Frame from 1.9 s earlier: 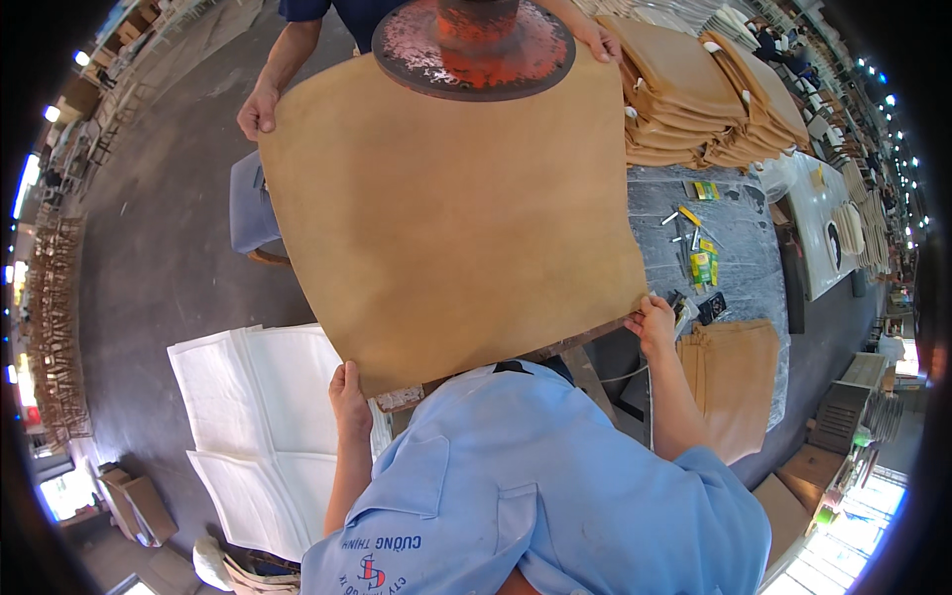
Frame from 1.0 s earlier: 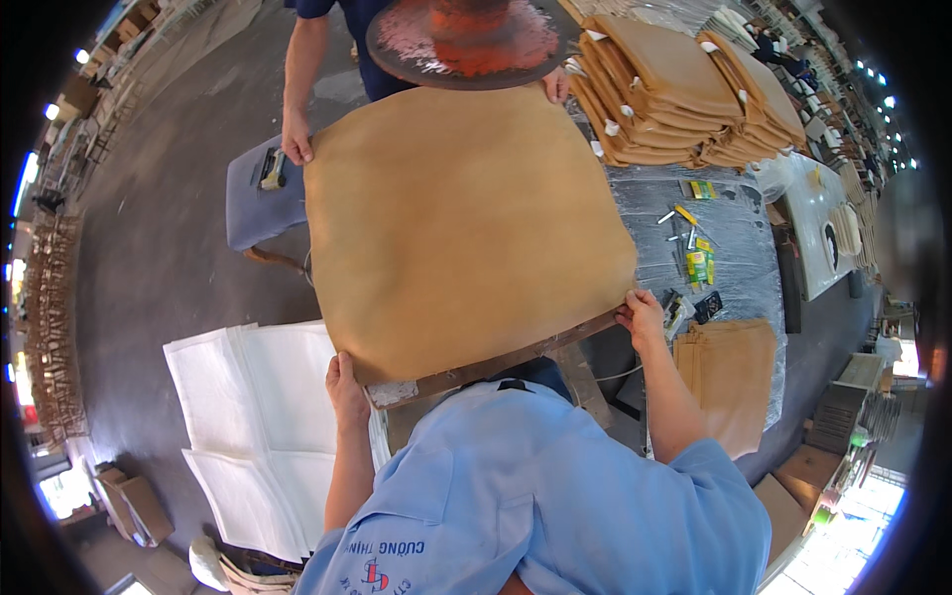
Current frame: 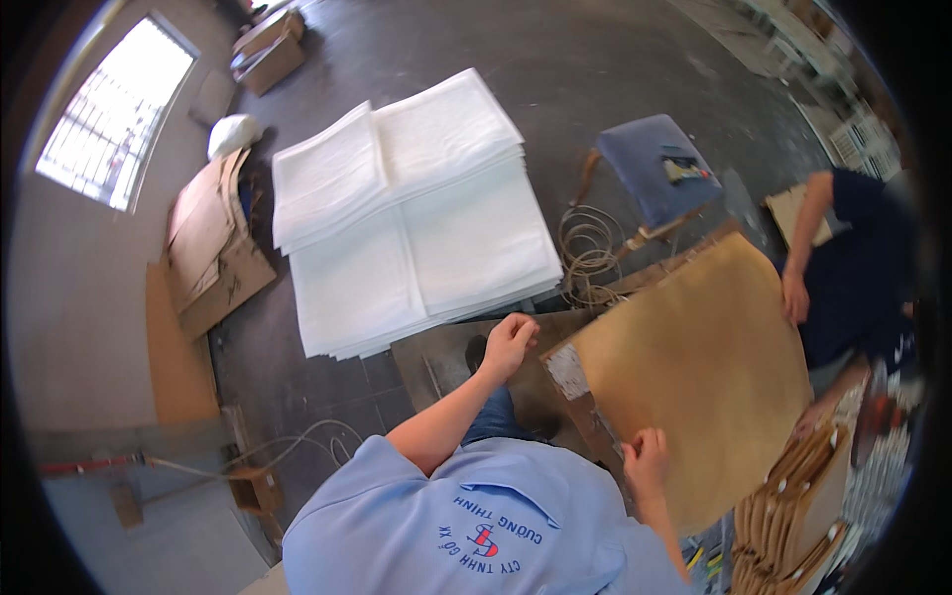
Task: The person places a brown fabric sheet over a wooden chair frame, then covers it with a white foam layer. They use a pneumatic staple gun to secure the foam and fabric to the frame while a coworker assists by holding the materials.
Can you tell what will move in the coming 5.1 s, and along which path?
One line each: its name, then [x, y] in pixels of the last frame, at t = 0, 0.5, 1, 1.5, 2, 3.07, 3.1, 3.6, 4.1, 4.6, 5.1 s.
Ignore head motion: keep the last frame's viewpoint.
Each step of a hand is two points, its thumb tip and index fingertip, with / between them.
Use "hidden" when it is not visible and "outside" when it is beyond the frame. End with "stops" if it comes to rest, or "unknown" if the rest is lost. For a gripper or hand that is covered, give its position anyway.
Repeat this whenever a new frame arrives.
brown fabric sheet: [699, 372] [713, 385] [713, 385] [713, 385] [713, 385] [713, 385] [713, 385] [713, 385] [713, 385] hidden hidden
plywood seat board with white foam layer: [327, 176] [327, 176] [327, 176] [346, 183] [342, 186] [424, 164] [427, 167] [528, 217] [694, 297] [750, 391] [742, 398]
left hand: [533, 320]/[536, 323] [426, 306]/[414, 297] [380, 187]/[363, 168] [357, 210]/[352, 200] [357, 203]/[359, 181] [338, 40]/[354, 24] [353, 39]/[370, 23] [442, 305]/[502, 315] [598, 365]/[605, 366] [652, 266]/[678, 267] [683, 287]/[670, 306]
right hand: [625, 447]/[637, 444] [629, 460]/[645, 456] [629, 474]/[647, 478] [635, 467]/[652, 466] [629, 460]/[645, 455] [556, 254]/[536, 205] [537, 268]/[528, 216] [561, 338]/[580, 316] [733, 478]/[724, 450] [755, 529]/[758, 499] [742, 521]/[743, 492]

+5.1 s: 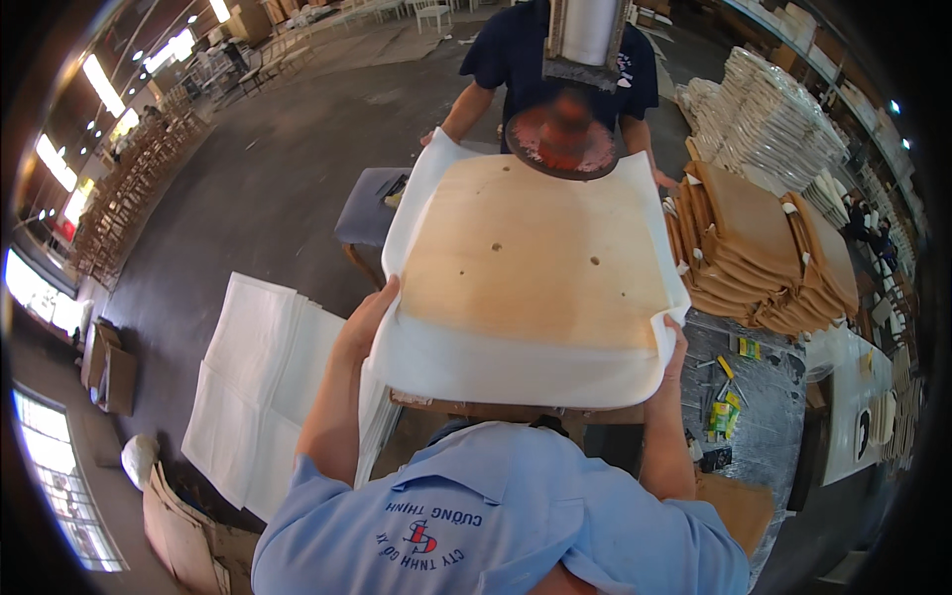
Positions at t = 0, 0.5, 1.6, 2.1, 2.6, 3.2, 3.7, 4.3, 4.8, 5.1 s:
plywood seat board with white foam layer: [533, 268] [548, 274] [535, 288] [538, 294] [534, 284] [541, 293] [531, 290] [527, 288] [536, 289] [545, 289]
left hand: [393, 273]/[416, 288] [404, 295]/[428, 302] [420, 328]/[417, 319] [418, 320]/[415, 321] [422, 313]/[414, 316] [409, 306]/[400, 311] [406, 308]/[400, 313] [413, 317]/[413, 319] [409, 317]/[404, 326] [404, 314]/[413, 321]
right hand: [666, 316]/[643, 303] [651, 336]/[634, 329] [617, 353]/[636, 355] [640, 347]/[643, 359] [652, 345]/[656, 344] [649, 340]/[641, 341] [648, 339]/[640, 344] [646, 338]/[650, 345] [640, 339]/[644, 348] [652, 346]/[647, 352]

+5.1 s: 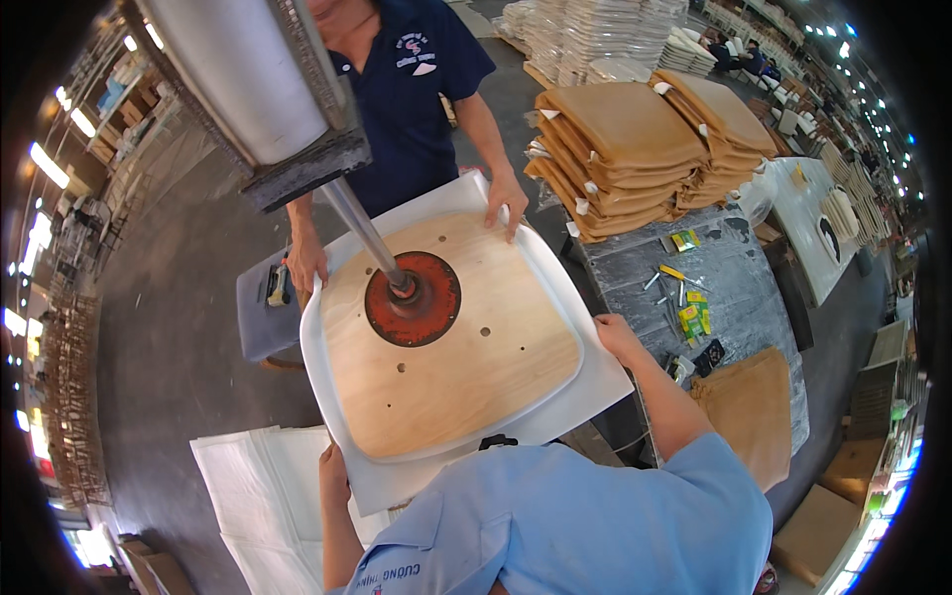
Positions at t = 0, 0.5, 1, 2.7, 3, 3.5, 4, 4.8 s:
brown fabric sheet: hidden hidden [333, 408] [492, 439] [506, 425] [515, 424] [503, 426] [488, 437]
left hand: [339, 433]/[351, 431] [347, 437]/[359, 438] [344, 438]/[357, 447] [411, 410]/[419, 404] [533, 446]/[542, 443] [564, 384]/[591, 389] [558, 378]/[571, 397] [376, 476]/[378, 473]
right hand: [586, 319]/[584, 325] [587, 320]/[582, 329] [576, 325]/[585, 326] [584, 331]/[580, 315] [586, 354]/[584, 346] [571, 371]/[594, 386] [574, 366]/[595, 388] [590, 347]/[592, 359]

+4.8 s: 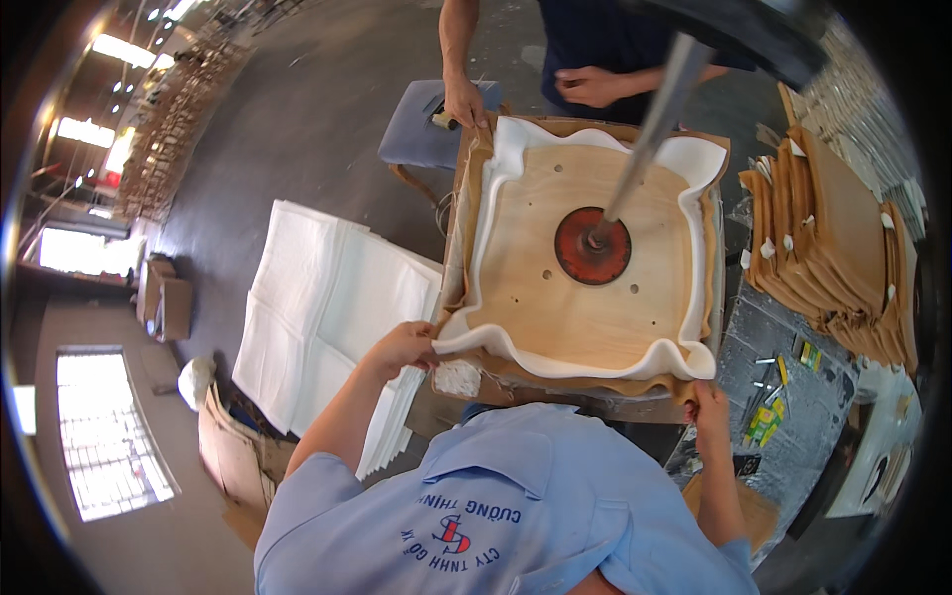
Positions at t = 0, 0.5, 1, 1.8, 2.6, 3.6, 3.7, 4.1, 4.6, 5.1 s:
brown fabric sheet: [565, 384] [542, 373] [537, 376] [505, 355] [524, 356] [561, 363] [564, 366] [578, 377] [566, 371] [570, 385]
left hand: [439, 343]/[442, 340] [436, 289]/[458, 319] [459, 312]/[453, 333] [432, 350]/[445, 365] [490, 324]/[483, 360] [558, 347]/[563, 380] [551, 347]/[554, 378] [548, 340]/[539, 375] [539, 353]/[544, 390] [569, 417]/[570, 409]
right hand: [698, 378]/[690, 389] [472, 336]/[450, 346] [484, 324]/[456, 336] [542, 374]/[510, 385] [557, 358]/[536, 386] [614, 365]/[594, 394] [611, 366]/[595, 398] [604, 381]/[592, 406] [699, 448]/[699, 453] [710, 447]/[716, 457]

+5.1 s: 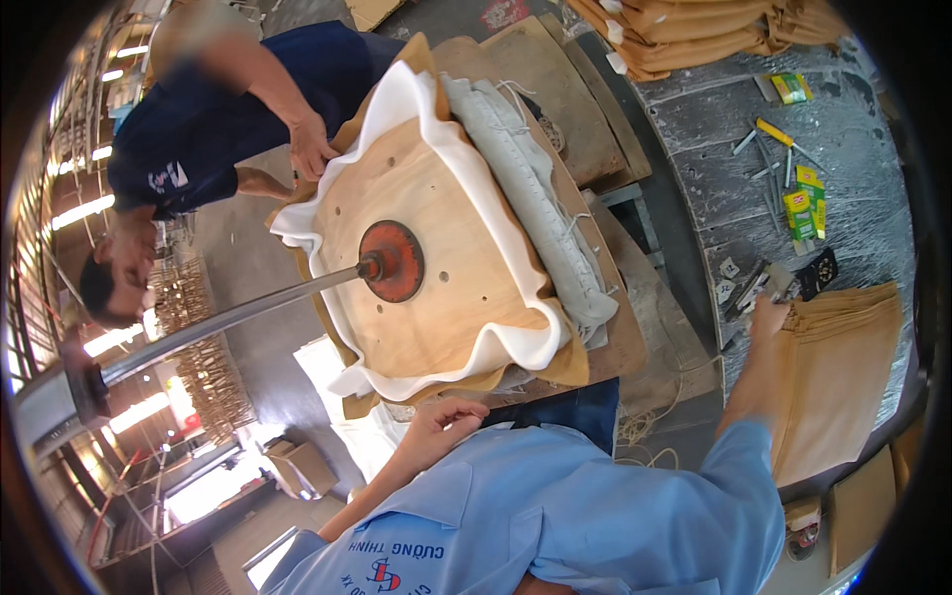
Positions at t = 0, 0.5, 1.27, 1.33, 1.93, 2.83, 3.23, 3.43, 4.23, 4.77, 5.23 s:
brown fabric sheet: [461, 387] [506, 359] [510, 340] [513, 340] [410, 386] [418, 392] [417, 393] [417, 393] [449, 366] [458, 371] [439, 368]
grey pneumatic staple gun: [765, 289] [680, 412] [566, 381] [560, 379] [541, 330] [544, 326] [537, 325] [546, 321] [535, 312] [536, 312] [489, 391]
left hand: [474, 418]/[482, 404] [502, 370]/[498, 350] [503, 331]/[498, 321] [505, 328]/[500, 319] [510, 320]/[507, 313] [506, 319]/[508, 313] unknown
right hand: [760, 288]/[778, 292] [679, 400]/[694, 390] [537, 401]/[547, 390] [530, 391]/[541, 380] [514, 345]/[528, 337] [517, 343]/[531, 331] [509, 346]/[524, 330] [517, 343]/[535, 328] [502, 335]/[532, 322] [505, 341]/[532, 304] [457, 399]/[478, 379]

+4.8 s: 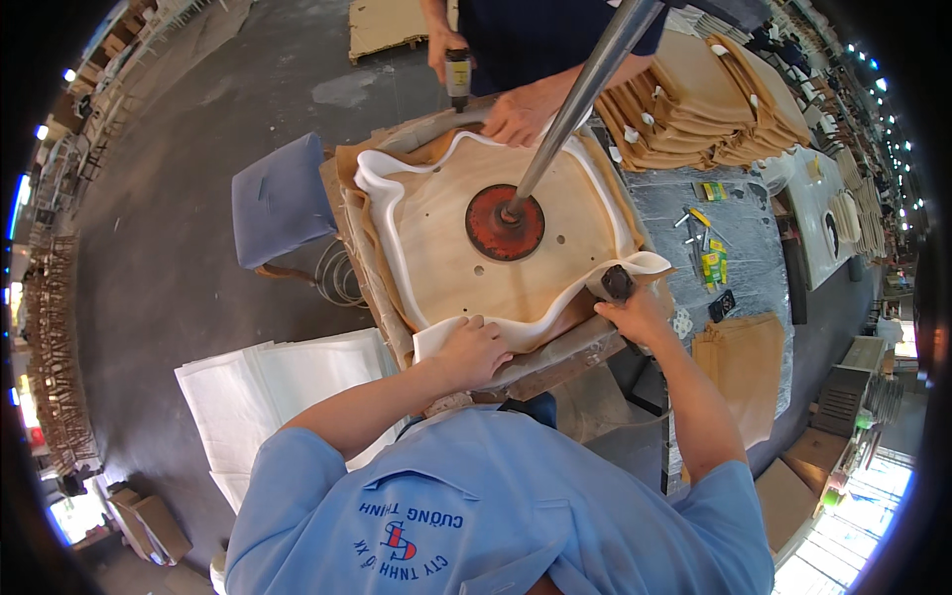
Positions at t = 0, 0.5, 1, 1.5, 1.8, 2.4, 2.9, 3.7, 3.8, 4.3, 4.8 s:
brown fabric sheet: [533, 350] [523, 343] [512, 336] [515, 340] [512, 336] [583, 304] [508, 336] [499, 337] stops
grey pneumatic staple gun: [613, 290] [601, 343] [547, 350] [544, 348] [549, 347] [624, 323] [619, 306] [615, 305] [614, 306] [611, 307] [608, 315]
left hand: [507, 358]/[496, 356] [508, 347]/[497, 350] [508, 333]/[499, 337] [510, 332]/[502, 336] [505, 327]/[499, 326] [579, 312]/[565, 299] [581, 300]/[575, 301] [578, 308]/[568, 303] [578, 307]/[568, 305] [573, 315]/[567, 309] [569, 313]/[563, 312]
right hand: [597, 309]/[609, 285] [578, 353]/[584, 339] [528, 359]/[533, 354] [522, 359]/[531, 363] [528, 356]/[537, 351] [611, 318]/[612, 313] [601, 309]/[606, 310] [599, 314]/[606, 310] [598, 317]/[606, 312] [589, 313]/[602, 305] [588, 325]/[596, 322]

